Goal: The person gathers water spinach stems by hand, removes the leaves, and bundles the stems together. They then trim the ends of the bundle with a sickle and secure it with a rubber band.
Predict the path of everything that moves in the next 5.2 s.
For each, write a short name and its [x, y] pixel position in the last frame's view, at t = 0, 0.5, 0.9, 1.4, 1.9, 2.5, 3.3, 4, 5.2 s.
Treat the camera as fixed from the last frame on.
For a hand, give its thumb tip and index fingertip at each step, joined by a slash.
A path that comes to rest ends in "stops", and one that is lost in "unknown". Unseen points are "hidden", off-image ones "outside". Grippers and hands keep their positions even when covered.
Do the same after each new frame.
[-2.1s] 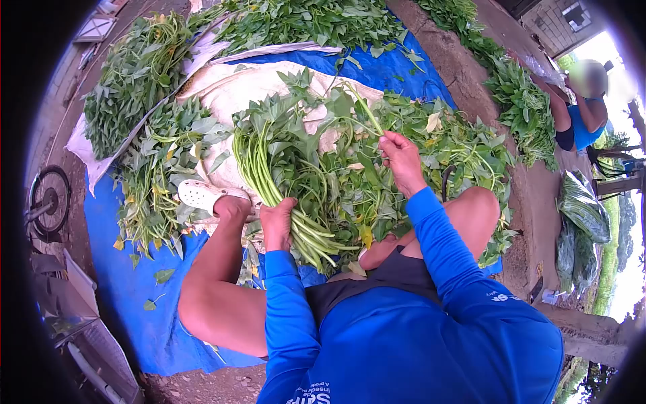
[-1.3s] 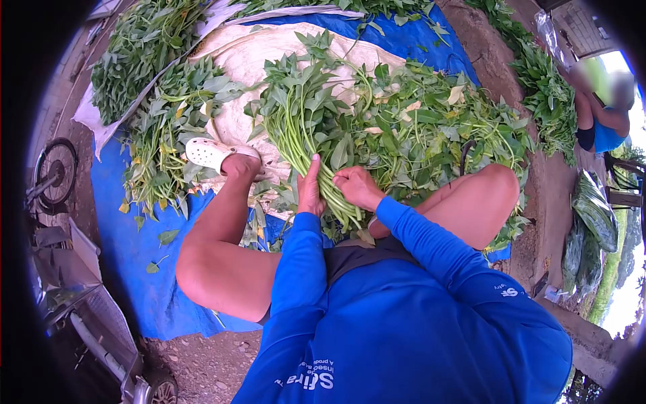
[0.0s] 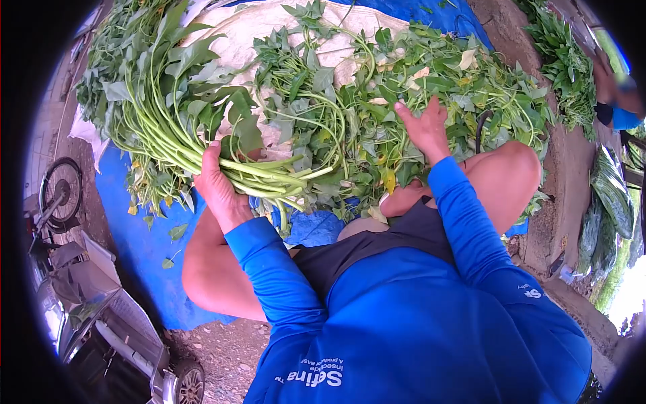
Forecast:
bundle of water spinach: [184, 143] [180, 148] [182, 148] [243, 112] [305, 129] [299, 120] [211, 132] [229, 121] [283, 129]
single water spinach stem: [295, 118] [288, 119] [274, 108] [352, 4] [304, 125] hidden hidden hidden hidden
single water spinach stem: [331, 105] [331, 105] [331, 105] hidden hidden hidden [327, 92] [413, 82] [376, 36]
left hand: [215, 145]/[223, 141] [216, 144]/[208, 136] [215, 147]/[207, 137] [273, 123]/[261, 115] [326, 140]/[334, 142] [326, 149]/[326, 144] [246, 139]/[241, 130] [254, 135]/[260, 132] [314, 135]/[316, 135]
right hand: [409, 100]/[422, 100] [328, 132]/[328, 130] [307, 121]/[308, 118] [411, 72]/[410, 64] [343, 151]/[342, 154] [285, 53]/[287, 63] [333, 104]/[335, 105] [427, 72]/[414, 72] [405, 79]/[399, 66]

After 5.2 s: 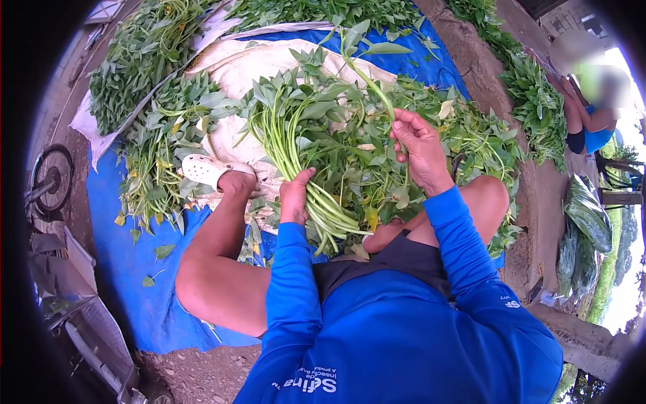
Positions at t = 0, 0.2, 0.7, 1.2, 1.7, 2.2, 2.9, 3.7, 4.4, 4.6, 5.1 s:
bundle of water spinach: [286, 162] [294, 161] [300, 168] [307, 154] [263, 150] [253, 147] [247, 144] [243, 143] [262, 146] [246, 147] [240, 150]
single water spinach stem: [373, 88] [315, 149] hidden hidden hidden hidden hidden hidden hidden hidden hidden
left hand: [312, 170]/[313, 171] [318, 171]/[321, 172] [323, 176]/[313, 178] [330, 180]/[323, 175] [292, 161]/[290, 161] [285, 162]/[284, 161] [277, 161]/[273, 159] [269, 162]/[275, 160] [291, 166]/[291, 160] [276, 164]/[278, 159] [268, 168]/[272, 168]
right hand: [394, 124]/[390, 114] [337, 170]/[333, 166] [333, 194]/[335, 199] [309, 114]/[308, 120] [332, 221]/[327, 217] [342, 212]/[336, 217] [364, 274]/[361, 265] [360, 269]/[361, 262] [340, 201]/[343, 195] [354, 234]/[354, 228] [318, 227]/[323, 220]

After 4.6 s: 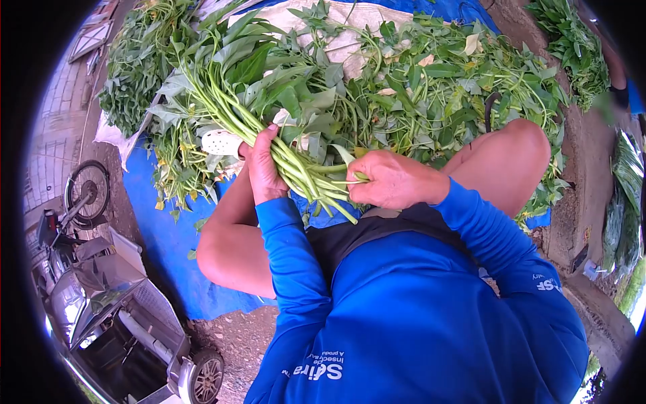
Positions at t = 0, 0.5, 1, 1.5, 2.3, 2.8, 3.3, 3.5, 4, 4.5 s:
bundle of water spinach: [240, 117] [235, 122] [214, 135] [213, 135] [283, 117] [317, 126] [278, 121] [225, 127] [224, 115] [215, 121]
single water spinach stem: hidden hidden [332, 93] [312, 88] outside [322, 114] hidden hidden hidden hidden
handful of leafy water spinach: hidden hidden hidden hidden hidden hidden [327, 88] [327, 88] [309, 74] [307, 40]
left hand: [273, 128]/[277, 121] [266, 133]/[273, 131] [244, 134]/[247, 134] [242, 131]/[239, 127] [314, 126]/[316, 125] [336, 132]/[344, 134] [303, 133]/[298, 131] [259, 133]/[255, 132] [259, 121]/[253, 118] [249, 127]/[246, 126]
right hand: [355, 192]/[359, 185] [316, 187]/[322, 179] [375, 87]/[377, 82] [341, 107]/[345, 101] outside [349, 139]/[351, 141] [365, 114]/[360, 114] [352, 108]/[357, 102] [331, 101]/[340, 90] [334, 67]/[340, 42]

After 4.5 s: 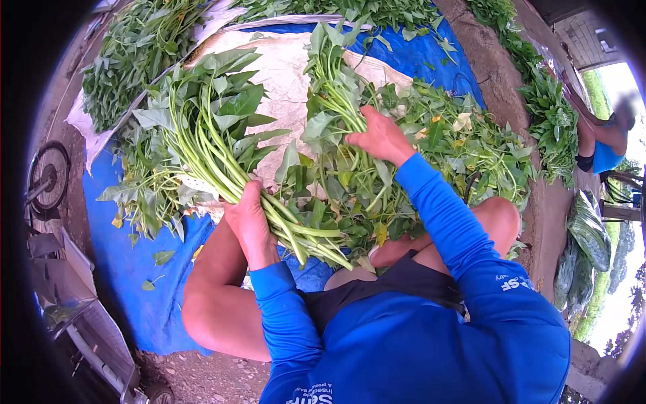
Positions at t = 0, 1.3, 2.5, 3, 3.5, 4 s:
bundle of water spinach: [219, 165] [230, 166] [265, 160] [307, 190] [298, 174] [304, 161]
handful of leafy water spinach: [340, 101] [324, 125] stops
single water spinach stem: hidden [341, 128] [404, 66] [324, 183] hidden hidden
left hand: [257, 182]/[253, 179] [270, 186]/[264, 179] [298, 185]/[287, 176] [324, 199]/[327, 199] [325, 198]/[324, 194] [331, 200]/[326, 189]
right hand: [351, 133]/[360, 106] [334, 167]/[342, 163] [413, 135]/[416, 122] [346, 228]/[341, 218] [349, 246]/[342, 233] [352, 258]/[354, 252]

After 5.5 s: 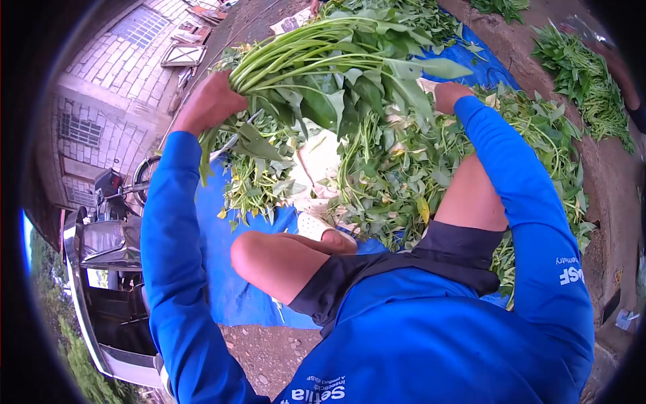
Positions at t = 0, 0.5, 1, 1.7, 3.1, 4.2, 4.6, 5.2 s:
bundle of water spinach: [295, 61] [260, 96] [279, 114] [251, 131] [231, 138] [313, 153] [331, 161] [329, 155]
single water spinach stem: hidden hidden hidden hidden [370, 148] [377, 76] [356, 166] [355, 160]
left hand: [243, 100]/[236, 89] [275, 125]/[276, 128] [295, 130]/[296, 132] [267, 149]/[270, 152] [247, 151]/[251, 153] [335, 165]/[337, 167] [350, 167]/[353, 168] [345, 163]/[352, 165]
right hand: [440, 105]/[440, 99] [307, 145]/[304, 140] [326, 167]/[326, 164] [346, 203]/[349, 201] [391, 154]/[399, 154] [414, 104]/[402, 98] [375, 177]/[373, 180] [376, 173]/[378, 178]

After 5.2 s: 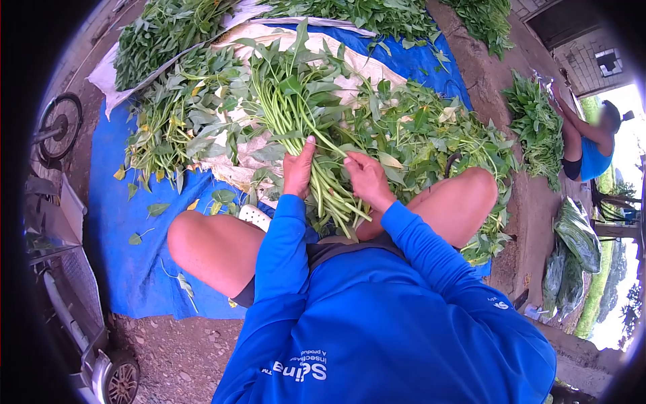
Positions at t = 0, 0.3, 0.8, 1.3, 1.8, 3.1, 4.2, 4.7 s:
bundle of water spinach: [291, 123] [287, 125] [290, 128] [296, 126] [283, 117] [253, 123] [256, 127] [278, 124]
single water spinach stem: [323, 137] [335, 119] [351, 90] [326, 148] [321, 162] hidden hidden hidden
single water spinach stem: hidden hidden hidden hidden hidden [365, 99] [362, 54] [305, 125]
left hand: [312, 139]/[313, 141] [313, 141]/[311, 138] [315, 140]/[316, 145] [316, 138]/[319, 143] [310, 137]/[304, 131] [274, 144]/[275, 148] [283, 145]/[281, 143] [303, 143]/[302, 137]
right hand: [347, 159]/[344, 163] [373, 135]/[372, 126] [388, 104]/[385, 92] [344, 167]/[340, 166] [352, 186]/[351, 189] [365, 118]/[362, 117] [375, 99]/[375, 83] [325, 166]/[317, 152]

